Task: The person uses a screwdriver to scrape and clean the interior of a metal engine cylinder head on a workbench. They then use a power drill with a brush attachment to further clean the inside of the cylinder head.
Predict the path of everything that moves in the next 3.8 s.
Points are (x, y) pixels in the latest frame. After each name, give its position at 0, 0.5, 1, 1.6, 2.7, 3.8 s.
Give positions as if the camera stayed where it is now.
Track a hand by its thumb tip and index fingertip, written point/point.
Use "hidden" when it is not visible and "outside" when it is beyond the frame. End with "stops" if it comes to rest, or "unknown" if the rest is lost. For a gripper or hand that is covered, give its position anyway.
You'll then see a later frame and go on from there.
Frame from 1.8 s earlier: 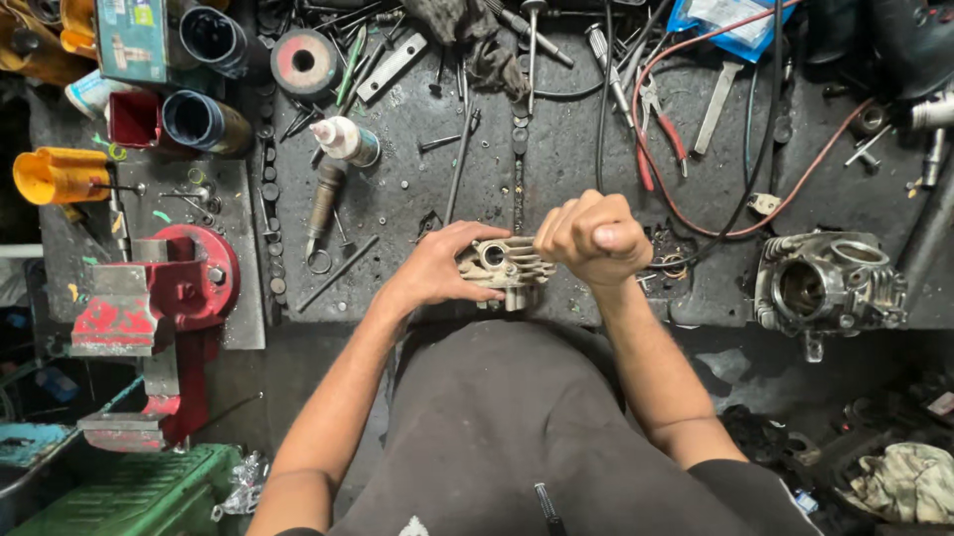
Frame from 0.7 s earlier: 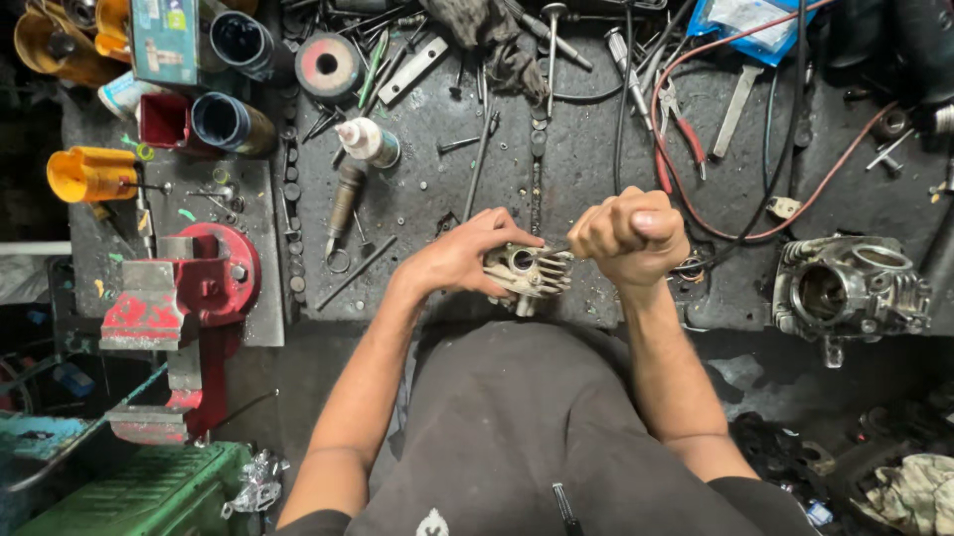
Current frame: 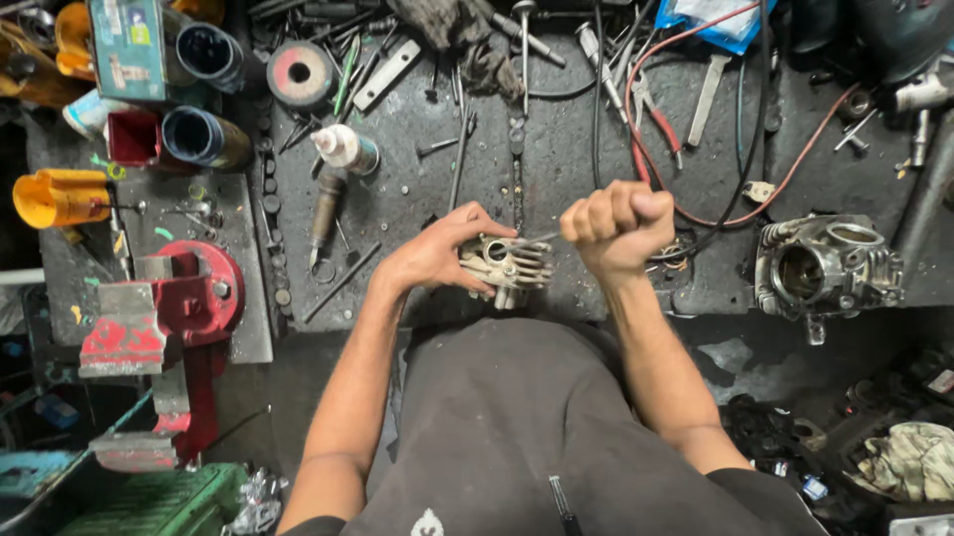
green-handled screwdriver: (563, 232) (556, 238) (558, 214) (564, 253) (539, 227) (549, 227)
right hand: (640, 205)/(631, 231) (626, 200)/(627, 229) (631, 149)/(629, 181) (643, 236)/(638, 255) (589, 148)/(600, 178) (609, 142)/(614, 187)

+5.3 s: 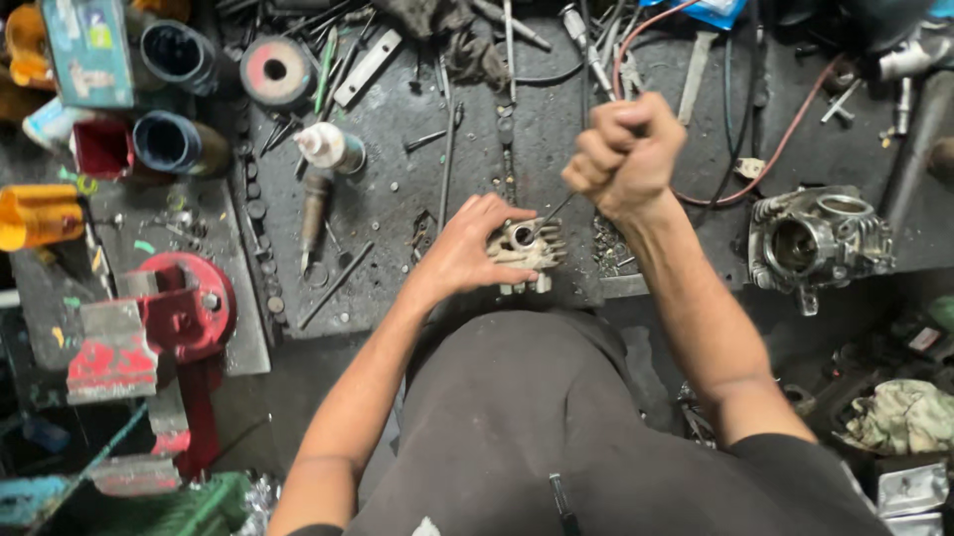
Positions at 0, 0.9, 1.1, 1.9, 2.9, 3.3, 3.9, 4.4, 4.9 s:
small beige finned cylinder head: (525, 250) (515, 268) (508, 243) (520, 270) (514, 267) (522, 215) (546, 203) stops
green-handled screwdriver: (572, 195) (525, 236) (513, 247) hidden hidden hidden hidden (585, 193) (597, 200)
left hand: (528, 278)/(530, 215) (517, 278)/(522, 221) (512, 267)/(513, 209) (511, 300)/(521, 242) (524, 293)/(517, 238) (533, 243)/(509, 188) (552, 267)/(534, 167) (556, 261)/(522, 166) (558, 258)/(518, 170)
right hand: (630, 98)/(644, 139) (503, 261)/(528, 247) (525, 311)/(550, 302) (689, 173)/(680, 219) (581, 258)/(573, 284) (788, 270)/(753, 293) (626, 212)/(620, 240) (671, 129)/(659, 165) (668, 163)/(661, 199)

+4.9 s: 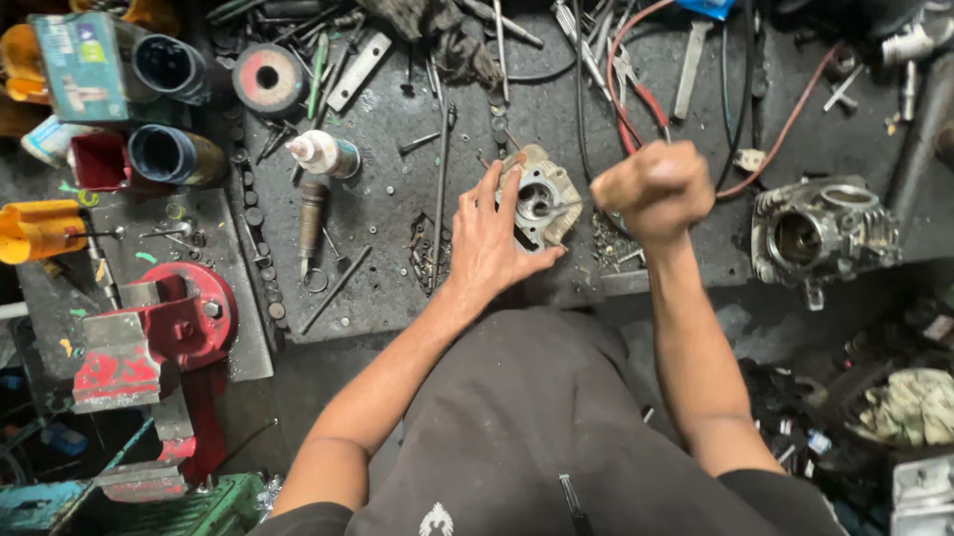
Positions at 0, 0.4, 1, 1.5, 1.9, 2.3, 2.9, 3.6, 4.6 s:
small beige finned cylinder head: (538, 203) (537, 204) (541, 199) (545, 211) (552, 207) (559, 209) (554, 213) (562, 205) (560, 219)
green-handled screwdriver: (592, 198) (583, 197) (571, 195) (574, 218) (577, 239) (582, 251) (582, 218) (600, 199) (616, 221)
left hand: (556, 256)/(512, 170) (554, 256)/(517, 167) (562, 256)/(520, 170) (574, 180)/(574, 167) (553, 159)/(552, 156) (519, 167)/(520, 148) (534, 165)/(544, 148) (518, 192)/(537, 165) (514, 194)/(526, 183)
right hand: (662, 159)/(657, 195) (577, 116)/(584, 146) (630, 146)/(631, 179) (533, 254)/(541, 262) (586, 291)/(596, 299) (595, 312)/(604, 312) (635, 219)/(632, 238) (671, 190)/(661, 212) (703, 218)/(675, 239)

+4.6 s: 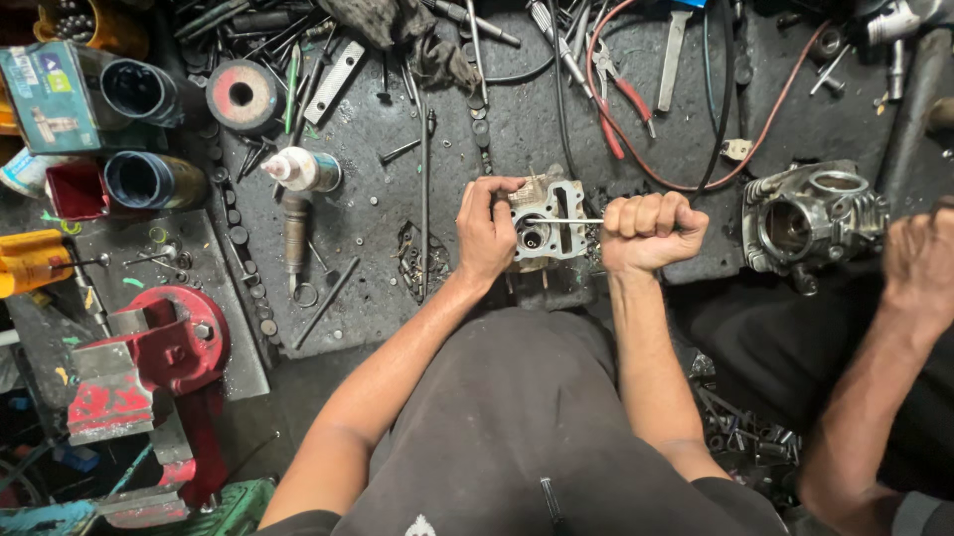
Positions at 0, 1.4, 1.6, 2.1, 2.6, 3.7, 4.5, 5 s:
green-handled screwdriver: (601, 222) (588, 221) (561, 184) (601, 205) (585, 233) (541, 294) (531, 271) (540, 279)
right hand: (687, 215)/(661, 237) (648, 234)/(641, 253) (568, 192)/(587, 207) (674, 171)/(666, 199) (667, 226)/(654, 247) (516, 358)/(547, 354) (506, 351)/(534, 343) (523, 353)/(550, 342)

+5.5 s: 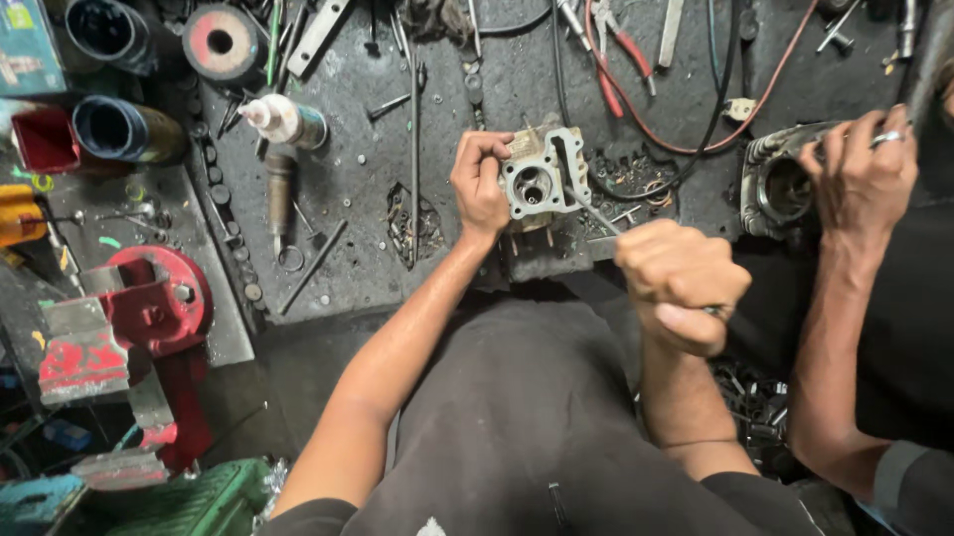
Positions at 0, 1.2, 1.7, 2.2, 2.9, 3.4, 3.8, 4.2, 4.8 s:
green-handled screwdriver: (617, 234) (585, 176) (613, 168) (619, 153) (583, 172) (613, 168) (604, 139) (617, 159) (608, 153)
right hand: (655, 313)/(677, 295) (675, 170)/(665, 189) (694, 133)/(686, 160) (688, 109)/(677, 142) (653, 120)/(656, 151) (711, 147)/(672, 169) (695, 87)/(657, 118) (742, 131)/(691, 155) (701, 119)/(664, 152)

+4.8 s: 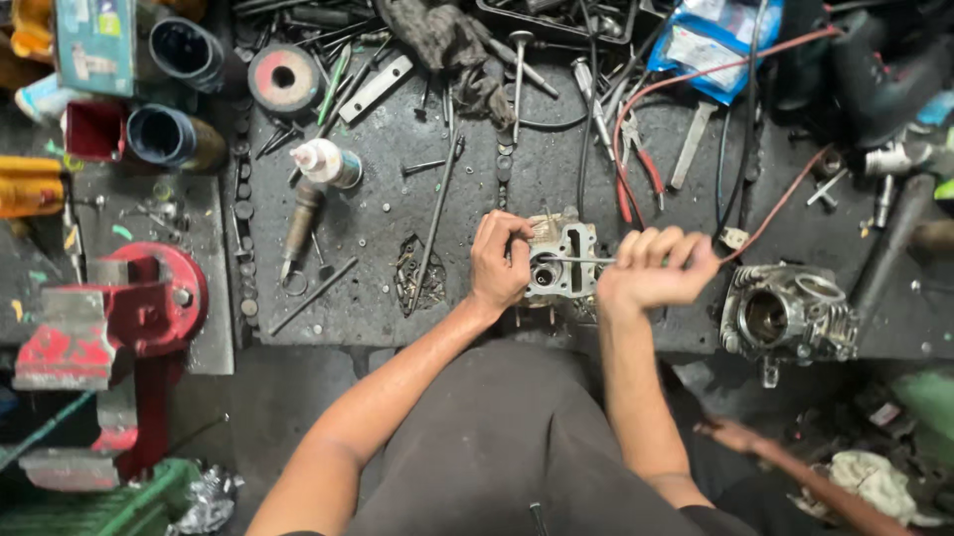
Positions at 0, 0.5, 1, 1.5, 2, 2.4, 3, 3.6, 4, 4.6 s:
small beige finned cylinder head: (558, 262) (567, 254) (546, 265) (554, 265) (522, 310) (514, 305) (521, 312) (510, 318) (528, 312) (524, 309)
green-handled screwdriver: (613, 261) (631, 277) (654, 298) (684, 325) (572, 369) (527, 344) (530, 333) (522, 337) (517, 340) hidden
left hand: (516, 238)/(523, 233) (530, 273)/(527, 247) (532, 203)/(536, 193) (549, 256)/(520, 201) (522, 332)/(488, 277) (523, 331)/(496, 266) (527, 338)/(500, 274) (528, 339)/(500, 274) (528, 337)/(498, 271) (520, 325)/(503, 275)
right hand: (699, 254)/(662, 272) (475, 297)/(506, 286) (556, 220)/(559, 239) (823, 322)/(773, 344) (614, 426)/(606, 414) (554, 369)/(558, 373) (568, 374)/(571, 375) (518, 285)/(529, 317) (547, 391)/(549, 390) (500, 316)/(509, 338)

